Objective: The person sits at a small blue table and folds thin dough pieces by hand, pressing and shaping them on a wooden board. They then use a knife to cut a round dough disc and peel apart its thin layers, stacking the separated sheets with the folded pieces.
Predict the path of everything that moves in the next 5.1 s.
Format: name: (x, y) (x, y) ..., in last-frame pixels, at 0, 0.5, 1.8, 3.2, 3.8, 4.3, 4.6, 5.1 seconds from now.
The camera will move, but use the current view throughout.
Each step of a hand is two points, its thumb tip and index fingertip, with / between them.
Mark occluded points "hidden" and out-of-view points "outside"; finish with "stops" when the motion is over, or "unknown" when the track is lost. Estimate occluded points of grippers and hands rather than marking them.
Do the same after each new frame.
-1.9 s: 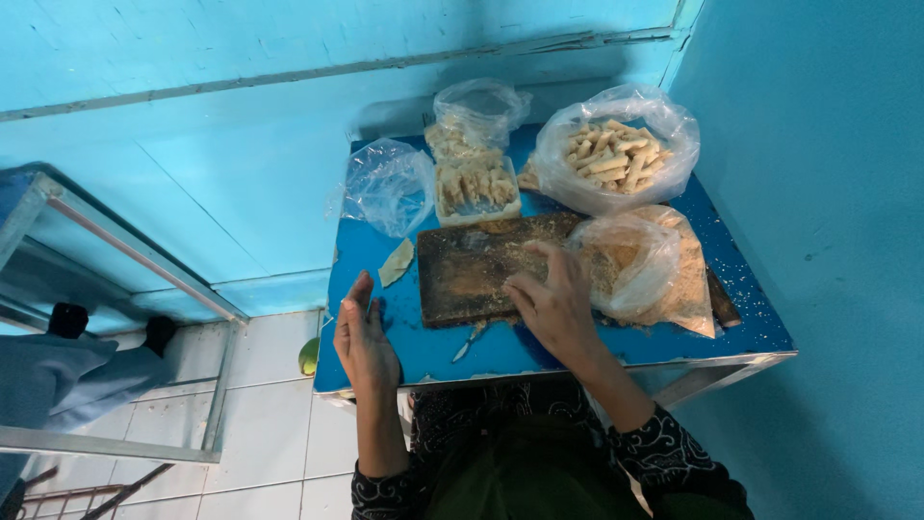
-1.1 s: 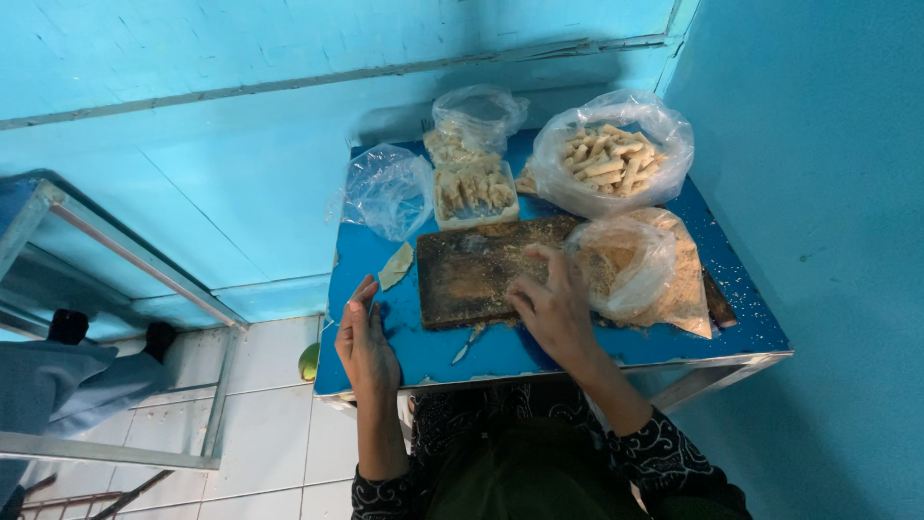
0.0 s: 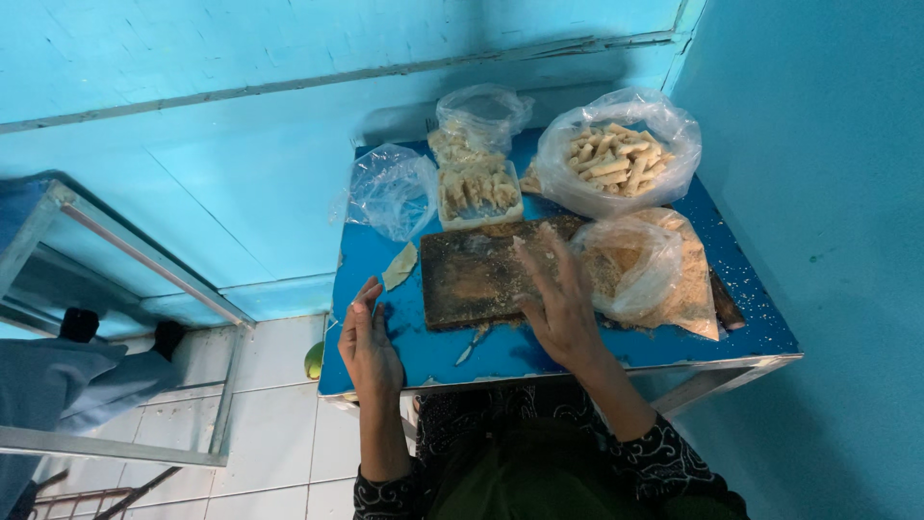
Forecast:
thick stack of round dough wrappers: hidden hidden hidden (240, 294) (388, 264) (395, 275) (385, 284) (371, 313)
thin stack of round dough wrappers: hidden hidden hidden hidden hidden (419, 268) (436, 246) (536, 202)
left hand: (354, 304)/(377, 288) (350, 307)/(375, 289) (178, 443)/(191, 427) (261, 315)/(246, 301) (411, 299)/(390, 263) (407, 288)/(407, 282) (371, 281)/(388, 279) (331, 287)/(345, 284)
right hand: (514, 295)/(519, 245) (511, 298)/(510, 254) (504, 302)/(502, 265) (443, 316)/(430, 282) (397, 272)/(387, 239) (402, 309)/(397, 243) (438, 232)/(424, 230) (567, 196)/(555, 181)

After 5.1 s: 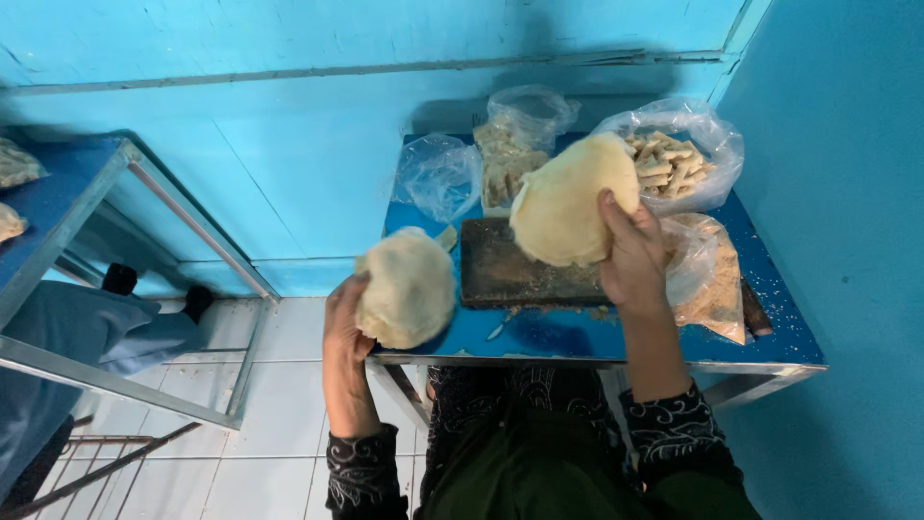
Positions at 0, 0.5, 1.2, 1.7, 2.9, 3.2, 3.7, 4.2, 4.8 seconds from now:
thin stack of round dough wrappers: (572, 202) (537, 247) (504, 258) (510, 263) (493, 296) (442, 291) (413, 302) (436, 297) (469, 274)
thin round dough sheet: hidden hidden hidden hidden (518, 286) (547, 268) (502, 267) (511, 260) (511, 260)
left hand: (365, 265)/(377, 265) (393, 267)/(375, 257) (483, 287)/(499, 277) (505, 296)/(508, 283) (489, 293)/(482, 285) (399, 288)/(400, 274) (369, 300)/(371, 287) (405, 299)/(408, 279) (477, 306)/(478, 289)
right hand: (604, 199)/(592, 184) (556, 231)/(552, 222) (504, 304)/(515, 277) (527, 296)/(522, 286) (522, 271)/(515, 264) (594, 236)/(578, 231) (516, 291)/(507, 285) (518, 284)/(513, 259) (492, 311)/(492, 304)

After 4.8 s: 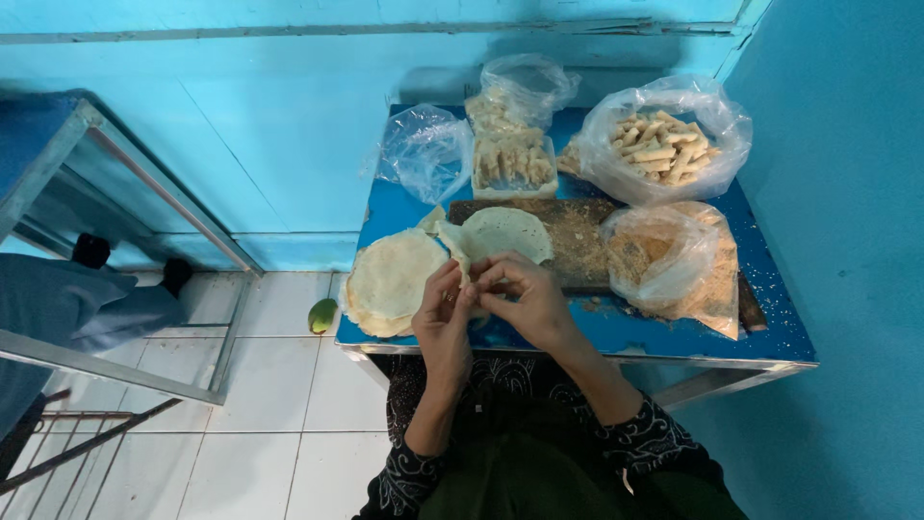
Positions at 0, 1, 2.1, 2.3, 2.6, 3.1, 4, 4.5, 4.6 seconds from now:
thin stack of round dough wrappers: (458, 256) (465, 260) (388, 280) (365, 279) (404, 283) stops
thin torn dough sheet: hidden hidden (561, 246) (593, 185) (486, 240) (483, 243) (494, 245) stops
left hand: (465, 289)/(467, 272) (472, 294)/(473, 277) (341, 299)/(349, 274) (330, 298)/(335, 280) (372, 276)/(369, 273) (385, 266)/(357, 241) (391, 267)/(375, 245) (390, 270)/(379, 252) (389, 270)/(378, 253)
right hand: (480, 295)/(481, 287) (490, 285)/(480, 283) (608, 218)/(593, 213) (606, 190)/(605, 183) (508, 271)/(499, 265) (514, 265)/(518, 256) (543, 234)/(515, 210) (542, 251)/(545, 248) (546, 250)/(547, 245)

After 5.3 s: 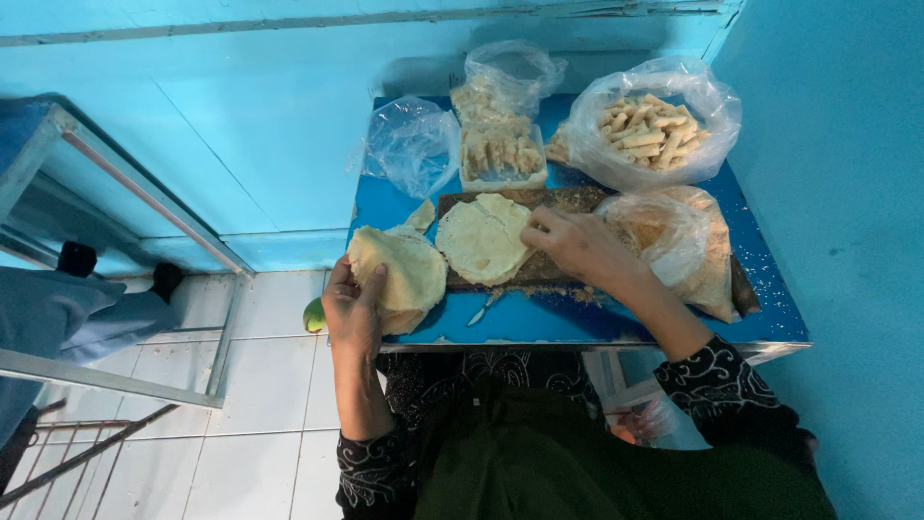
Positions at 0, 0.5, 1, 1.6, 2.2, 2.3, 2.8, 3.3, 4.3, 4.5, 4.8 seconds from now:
thin stack of round dough wrappers: (397, 270) (420, 256) (423, 245) (445, 247) (446, 254) (448, 255) (448, 257) (448, 254) (461, 261) (461, 251) (456, 255)
left hand: (380, 268)/(371, 249) (389, 266)/(402, 247) (443, 281)/(440, 266) (453, 290)/(451, 278) (450, 292)/(450, 282) (451, 292)/(450, 282) (458, 298)/(463, 293) (463, 300)/(465, 294) (464, 279)/(465, 277) (441, 262)/(443, 262) (444, 248)/(453, 240)
right hand: (541, 242)/(531, 236) (453, 298)/(444, 269) (458, 278)/(457, 273) (457, 265)/(457, 263) (468, 284)/(464, 279) (470, 286)/(466, 282) (476, 287)/(477, 284) (477, 281)/(482, 276) (479, 259)/(486, 256) (487, 243)/(491, 244) (482, 250)/(486, 227)

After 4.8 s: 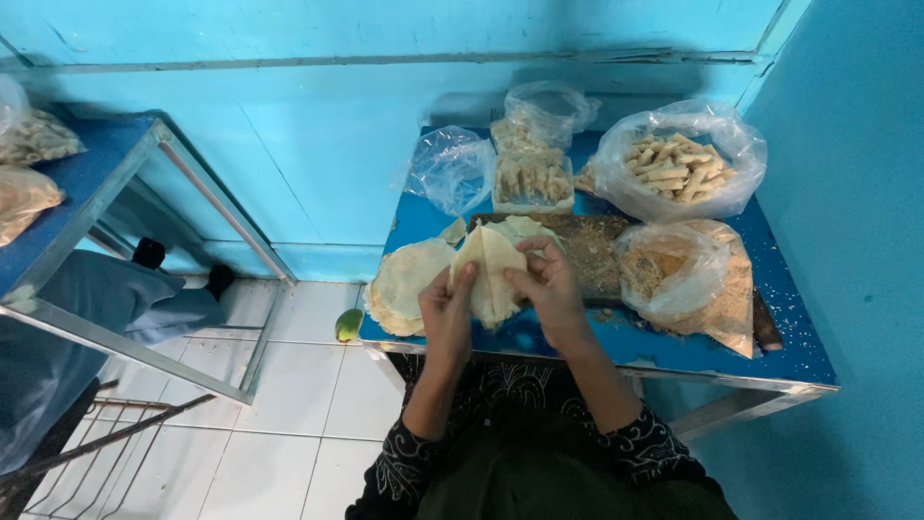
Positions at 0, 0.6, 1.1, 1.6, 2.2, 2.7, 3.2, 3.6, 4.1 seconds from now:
thin stack of round dough wrappers: (482, 272) (484, 263) (441, 271) (398, 270) (396, 288) (396, 288) (396, 288) (396, 288) (385, 285)
thin round dough sheet: (502, 270) (498, 255) (537, 250) (555, 188) (492, 270) (510, 228) (519, 246) (518, 251) (511, 250)
left hand: (473, 267)/(482, 260) (479, 274)/(479, 268) (402, 268)/(412, 256) (435, 270)/(423, 256) (454, 257)/(484, 250) (477, 242)/(467, 215) (490, 233)/(482, 203) (486, 244)/(484, 213) (441, 250)/(413, 227)
right hand: (509, 272)/(514, 250) (508, 256)/(496, 247) (584, 240)/(571, 230) (563, 229)/(560, 217) (527, 269)/(522, 231) (545, 218)/(550, 185) (540, 219)/(545, 199) (538, 227)/(539, 207) (536, 235)/(541, 217)

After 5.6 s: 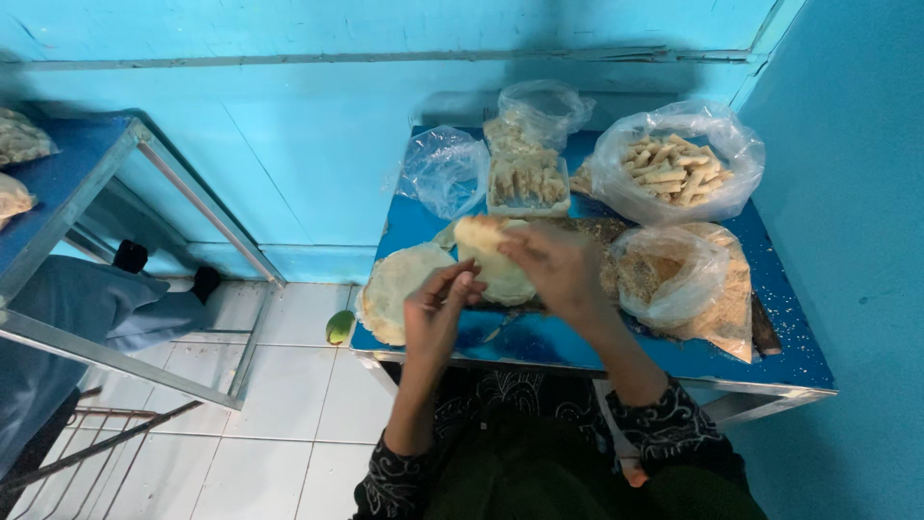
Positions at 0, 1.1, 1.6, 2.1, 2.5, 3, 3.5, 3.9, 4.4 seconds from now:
thin stack of round dough wrappers: (488, 248) (495, 295) (487, 307) (502, 304) (495, 298) (504, 286) (498, 264) (497, 274) (487, 260)
left hand: (467, 276)/(473, 264) (481, 300)/(485, 282) (455, 299)/(470, 285) (484, 308)/(492, 292) (468, 282)/(476, 283) (499, 295)/(493, 282) (481, 280)/(481, 281) (478, 283)/(469, 267) (475, 272)/(478, 268)
right hand: (502, 247)/(507, 231) (508, 280)/(502, 277) (531, 270)/(526, 263) (509, 277)/(522, 253) (527, 275)/(545, 255) (512, 280)/(516, 267) (529, 278)/(520, 256) (518, 274)/(520, 266) (532, 269)/(533, 236)

